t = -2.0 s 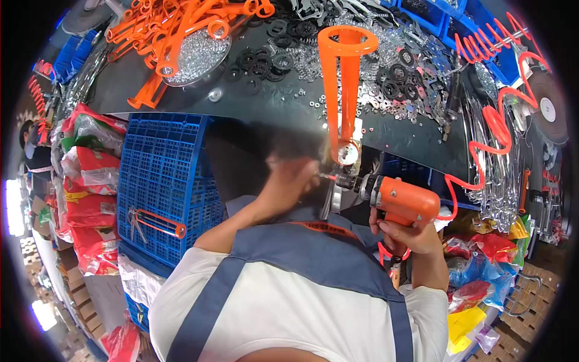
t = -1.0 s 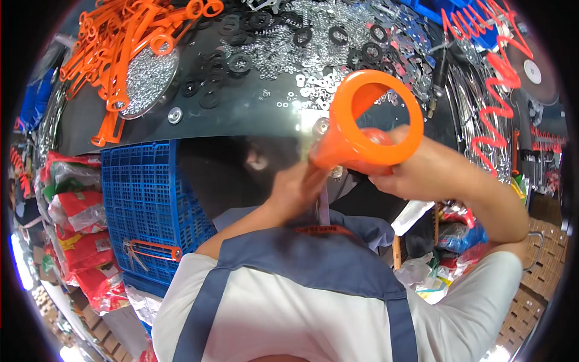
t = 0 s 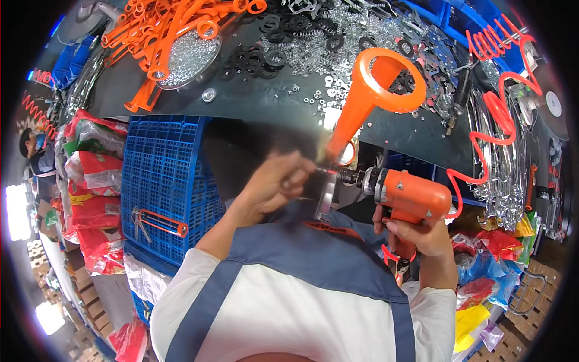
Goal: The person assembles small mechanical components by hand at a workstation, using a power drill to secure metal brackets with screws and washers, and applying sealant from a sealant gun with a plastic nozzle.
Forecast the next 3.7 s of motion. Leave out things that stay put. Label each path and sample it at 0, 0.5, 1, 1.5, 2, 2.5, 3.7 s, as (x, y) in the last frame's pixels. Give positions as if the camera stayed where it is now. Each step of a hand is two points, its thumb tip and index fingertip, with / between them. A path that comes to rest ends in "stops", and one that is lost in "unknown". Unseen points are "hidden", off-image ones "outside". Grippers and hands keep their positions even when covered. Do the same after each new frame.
orange pneumatic drill: (412, 196) (398, 189) (400, 193) (414, 201) (400, 176) (460, 174) (467, 139)
orange caulking gun with metal handle: (351, 122) (351, 122) (351, 122) (351, 122) (364, 139) (354, 131) (257, 132)
left hand: (292, 161)/(310, 167) (299, 158)/(310, 157) (300, 159)/(312, 164) (311, 163)/(317, 161) (349, 173)/(345, 139) (315, 151)/(304, 117) (217, 91)/(262, 92)
right hand: (388, 223)/(383, 191) (375, 218)/(371, 184) (378, 218)/(373, 188) (391, 223)/(386, 197) (394, 202)/(389, 175) (446, 200)/(441, 162) (307, 213)/(308, 198)

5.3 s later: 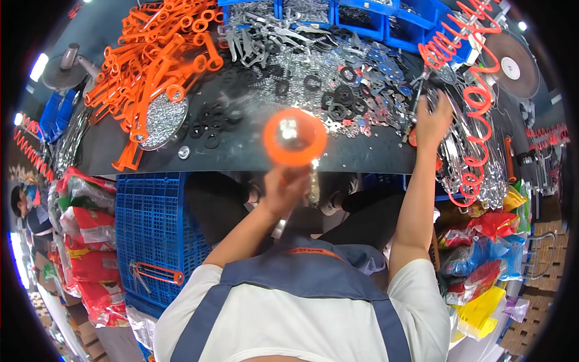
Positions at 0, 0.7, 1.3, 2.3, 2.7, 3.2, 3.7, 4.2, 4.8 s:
orange caulking gun with metal handle: (291, 158) (290, 160) (286, 163) (306, 147) (310, 148) (299, 151) (206, 173) (151, 240) (145, 253)
black pneumatic screwdriver: (420, 98) (422, 127) (434, 125) (429, 6) (326, 14) (389, 85) (403, 114) stops
left hand: (305, 177)/(305, 163) (304, 175)/(304, 164) (301, 180)/(299, 161) (315, 166)/(315, 151) (317, 166)/(317, 160) (309, 164)/(311, 157) (184, 156)/(205, 145) (150, 245)/(146, 234) (184, 230)/(178, 216)
right hand: (421, 98)/(434, 95) (415, 124)/(416, 114) (421, 120)/(431, 114) (382, 0)/outside (297, 44)/(301, 24) (388, 97)/(398, 94) (258, 201)/(256, 168) (315, 153)/(313, 142) (366, 55)/(365, 53)

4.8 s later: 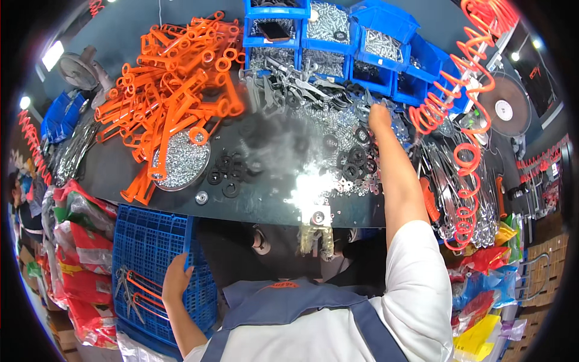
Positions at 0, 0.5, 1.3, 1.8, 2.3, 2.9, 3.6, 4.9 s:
silver metal trigger handle: hidden (290, 245) (301, 256) (302, 259) (266, 244) (281, 252) (290, 262) (277, 249)
left hand: (191, 269)/(186, 254) (296, 266)/(300, 229) (299, 234)/(294, 216) (303, 234)/(300, 220) (263, 220)/(262, 216) (281, 229)/(280, 225) (293, 231)/(292, 226) (283, 237)/(275, 211)
right hand: (375, 109)/(374, 107) (336, 239)/(326, 235) (317, 226)/(318, 216) (311, 235)/(312, 227) (379, 180)/(382, 177) (377, 171)/(380, 164) (310, 240)/(308, 232) (407, 234)/(403, 232)

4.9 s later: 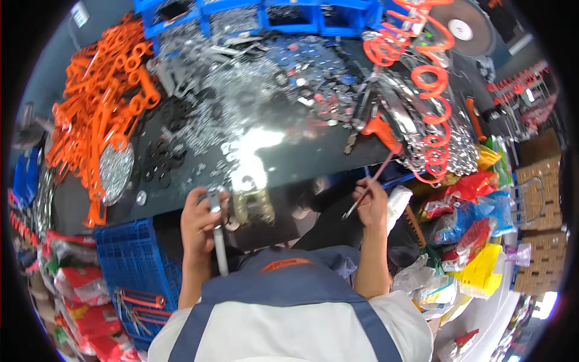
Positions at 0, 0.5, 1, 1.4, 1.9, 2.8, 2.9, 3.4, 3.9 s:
silver metal trigger handle: (218, 228) (201, 227) (201, 208) (240, 231) (214, 227) (215, 225) (216, 225) (217, 222) (223, 221)
steel plunger rod: (369, 186) (247, 205) (256, 213) (286, 244) (272, 245) (279, 247) (279, 246) (280, 245) (284, 242)
left hand: (218, 214)/(207, 189) (195, 203)/(179, 188) (229, 217)/(226, 189) (221, 254)/(214, 225) (235, 224)/(241, 200) (239, 220)/(243, 195) (239, 220)/(242, 195) (240, 217)/(240, 189) (252, 213)/(248, 199)
right hand: (369, 178)/(365, 177) (297, 223)/(268, 212) (258, 227)/(254, 207) (268, 221)/(259, 207) (282, 151)/(285, 147) (279, 136)/(279, 129) (279, 136)/(279, 129) (279, 137)/(279, 131) (270, 205)/(258, 202)

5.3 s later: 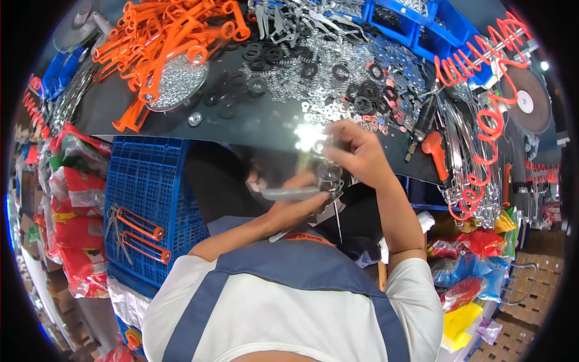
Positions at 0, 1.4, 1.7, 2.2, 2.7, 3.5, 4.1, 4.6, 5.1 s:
silver metal trigger handle: (299, 192) (313, 201) (312, 202) (313, 202) (309, 207) stops
orange caulking gun frame: (158, 62) (158, 62) (158, 62) (158, 62) (158, 62) (158, 62) (140, 53) (297, 126) (323, 142)
round metal disc: hidden hidden hidden hidden hidden hidden (404, 86) (362, 154) (344, 174)
left hand: (325, 196)/(327, 190) (307, 202)/(320, 181) (304, 195)/(312, 184) (303, 196)/(312, 189) (291, 191)/(304, 178) (191, 118)/(194, 104) (148, 68)/(146, 71) (306, 170)/(309, 143) (310, 189)/(316, 162)
right hand: (326, 153)/(325, 135) (375, 104)/(375, 102) (319, 163)/(320, 158) (322, 173)/(332, 175) (393, 114)/(399, 107) (373, 56)/(382, 49) (406, 82)/(403, 79) (363, 156)/(360, 153) (343, 182)/(342, 166)

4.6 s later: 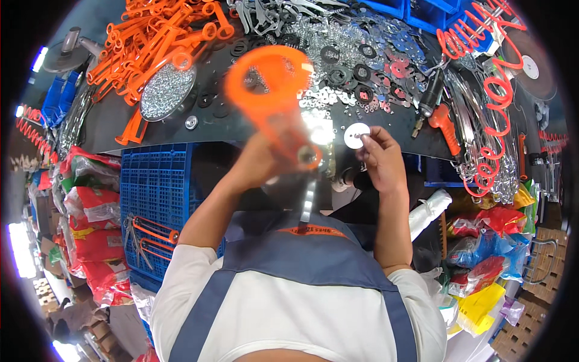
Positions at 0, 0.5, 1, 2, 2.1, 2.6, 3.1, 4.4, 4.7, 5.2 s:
orange pneumatic drill: (443, 124) (443, 124) (443, 124) (443, 124) (443, 124) (440, 116) (449, 121) (382, 200) (388, 200) (371, 161)
orange caulking gun frame: (282, 116) (315, 129) (321, 137) (314, 128) (312, 125) (289, 115) (289, 115) (289, 115) (289, 115) (321, 135)
round metal disc: (356, 136) (339, 159) (331, 161) (318, 165) (317, 164) (316, 164) (316, 164) (316, 164) (316, 164) hidden
left hand: (302, 160)/(303, 131) (313, 177)/(315, 149) (311, 180)/(313, 162) (171, 90)/(166, 81) (167, 83)/(165, 80) (123, 90)/(129, 85) (261, 167)/(264, 164) (285, 176)/(292, 177) (307, 198)/(310, 185) (323, 184)/(324, 177)
right hand: (364, 138)/(360, 135) (344, 166)/(343, 151) (319, 161)/(328, 139) (327, 163)/(334, 152) (327, 162)/(335, 152) (433, 132)/(438, 125) (445, 131)/(453, 124) (364, 222)/(358, 204) (372, 223)/(365, 206) (375, 193)/(367, 167)

